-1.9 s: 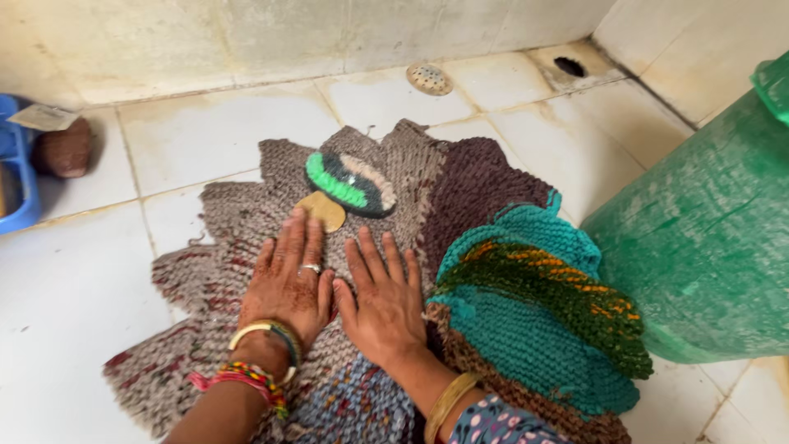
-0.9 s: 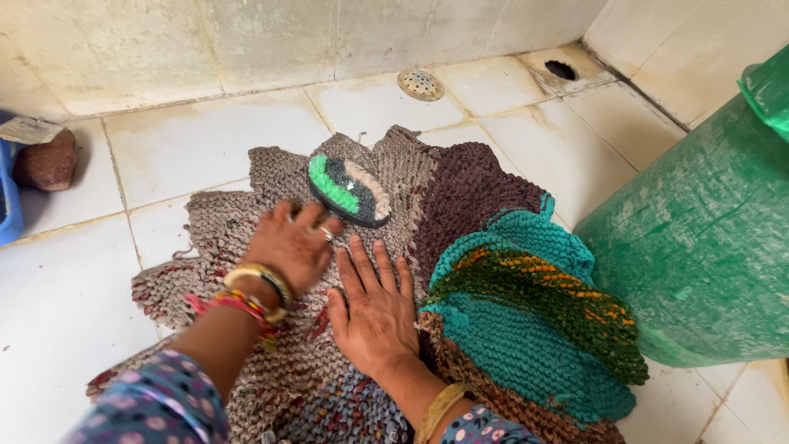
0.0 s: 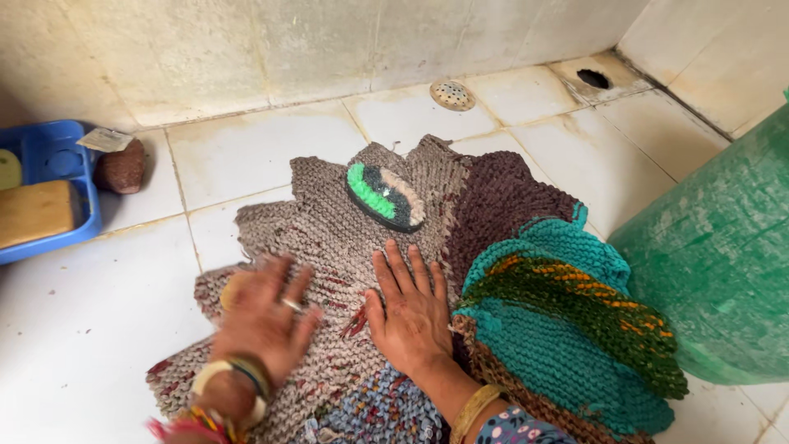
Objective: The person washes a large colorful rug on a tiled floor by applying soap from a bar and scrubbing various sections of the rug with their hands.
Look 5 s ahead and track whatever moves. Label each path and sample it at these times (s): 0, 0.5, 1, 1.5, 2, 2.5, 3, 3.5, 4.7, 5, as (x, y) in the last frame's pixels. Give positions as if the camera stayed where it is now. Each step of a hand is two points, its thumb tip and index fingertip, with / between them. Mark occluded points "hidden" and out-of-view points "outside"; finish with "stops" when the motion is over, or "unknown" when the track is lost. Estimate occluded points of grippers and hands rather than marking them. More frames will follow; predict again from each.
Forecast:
small tan soap bar: (235, 291) (248, 284) (246, 286) (250, 276) (302, 262) (352, 249) stops
left hand: (324, 310)/(312, 261) (267, 269)/(212, 254) (273, 289)/(228, 248) (274, 274)/(233, 241) (280, 285)/(261, 273) (317, 278)/(292, 229) (302, 384)/(275, 325) (351, 398)/(338, 322) (303, 336)/(289, 270) (349, 339)/(310, 288)

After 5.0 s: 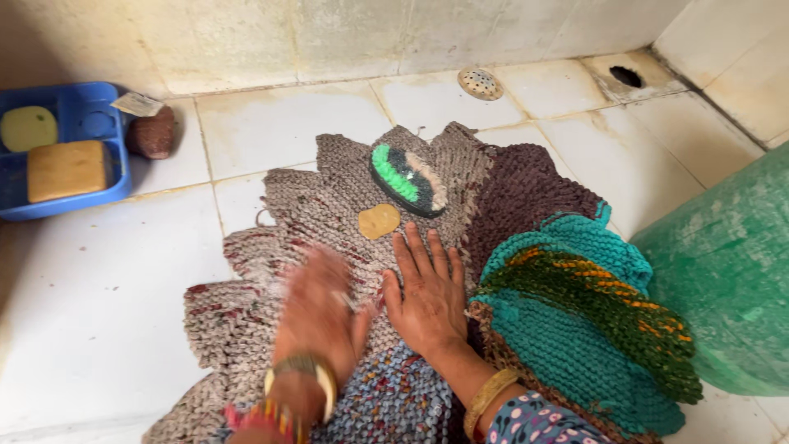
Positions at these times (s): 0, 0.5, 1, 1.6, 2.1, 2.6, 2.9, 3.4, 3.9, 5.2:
large multicolored knitted rug: (432, 303) (429, 304) (429, 305) (428, 307) (430, 307) (433, 306) (427, 305) (428, 306) (413, 309) (424, 337)
left hand: (367, 312)/(331, 260) (306, 309)/(258, 269) (293, 311)/(240, 273) (357, 353)/(318, 303) (333, 317)/(286, 280) (294, 287)/(237, 251) (384, 357)/(365, 293) (409, 327)/(389, 252) (317, 364)/(284, 295) (372, 315)/(352, 258)
right hand: (388, 274)/(402, 235) (388, 273)/(401, 233) (388, 272)/(400, 232) (388, 273)/(401, 233) (389, 275)/(402, 236) (392, 276)/(403, 237) (386, 273)/(399, 233) (388, 274)/(400, 234) (367, 307)/(376, 259) (369, 296)/(372, 253)

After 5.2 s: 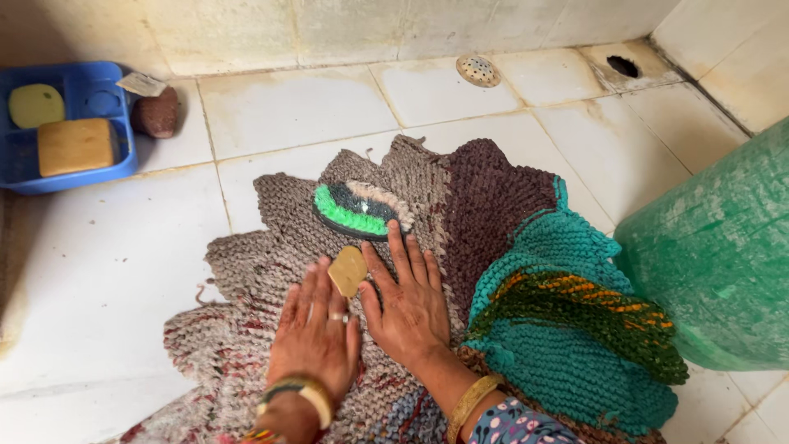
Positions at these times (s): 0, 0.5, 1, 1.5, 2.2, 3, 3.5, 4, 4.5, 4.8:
left hand: (367, 304)/(347, 246) (344, 296)/(309, 247) (312, 273)/(266, 236) (277, 259)/(226, 224) (373, 359)/(347, 311) (343, 330)/(331, 267) (379, 356)/(360, 291) (362, 298)/(340, 246) (330, 257)/(296, 219) (313, 253)/(285, 207)

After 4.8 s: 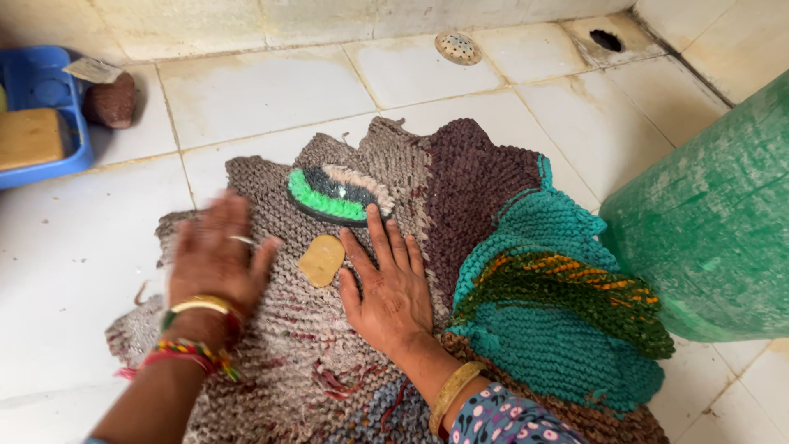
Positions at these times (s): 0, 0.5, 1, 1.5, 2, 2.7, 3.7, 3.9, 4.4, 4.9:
left hand: (278, 243)/(246, 196) (242, 286)/(220, 227) (255, 316)/(251, 246) (301, 358)/(294, 293) (357, 330)/(334, 266) (307, 307)/(280, 241) (263, 254)/(228, 203) (211, 222)/(163, 205) (199, 241)/(140, 206) (202, 236)/(180, 222)

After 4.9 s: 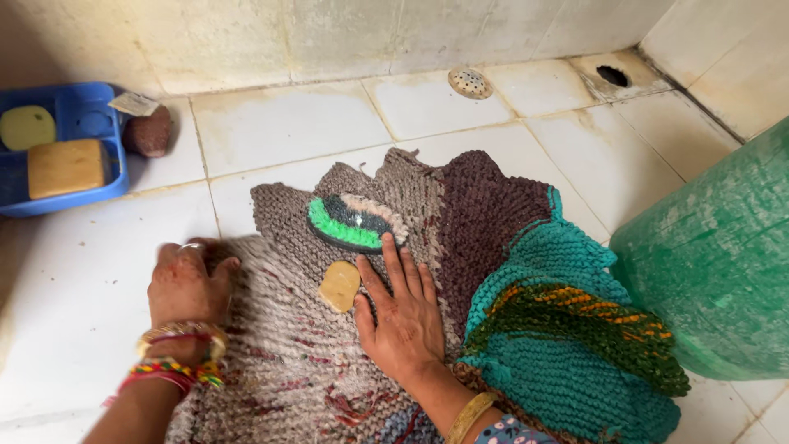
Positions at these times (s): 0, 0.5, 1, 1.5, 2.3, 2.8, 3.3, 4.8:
left hand: (231, 260)/(212, 246) (260, 257)/(244, 248) (258, 248)/(251, 246) (194, 231)/(187, 240) (298, 321)/(293, 312) (291, 296)/(284, 281) (188, 240)/(187, 232) (235, 304)/(244, 282)

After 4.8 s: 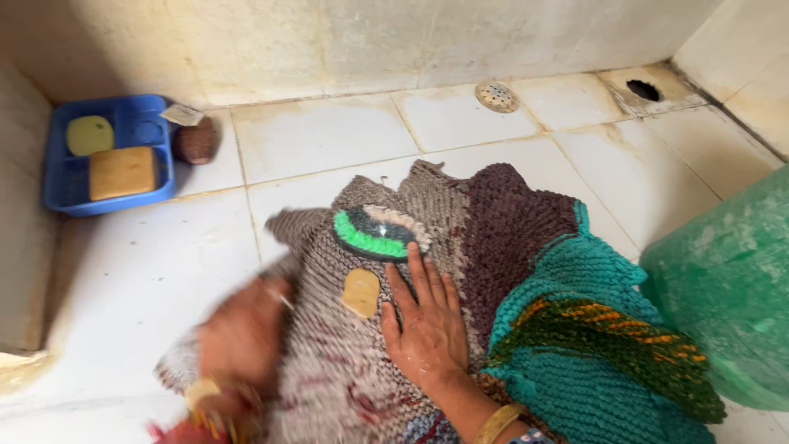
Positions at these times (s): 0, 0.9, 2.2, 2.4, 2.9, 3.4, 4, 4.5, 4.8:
left hand: (271, 306)/(279, 285) (308, 326)/(298, 318) (282, 275)/(273, 263) (237, 253)/(225, 265) (215, 264)/(215, 248) (226, 264)/(226, 247) (186, 286)/(188, 268) (230, 340)/(239, 309) (249, 336)/(254, 320)
right hand: (383, 305)/(390, 263) (379, 283)/(386, 242) (355, 312)/(367, 263) (359, 311)/(370, 265) (350, 313)/(365, 266) stops

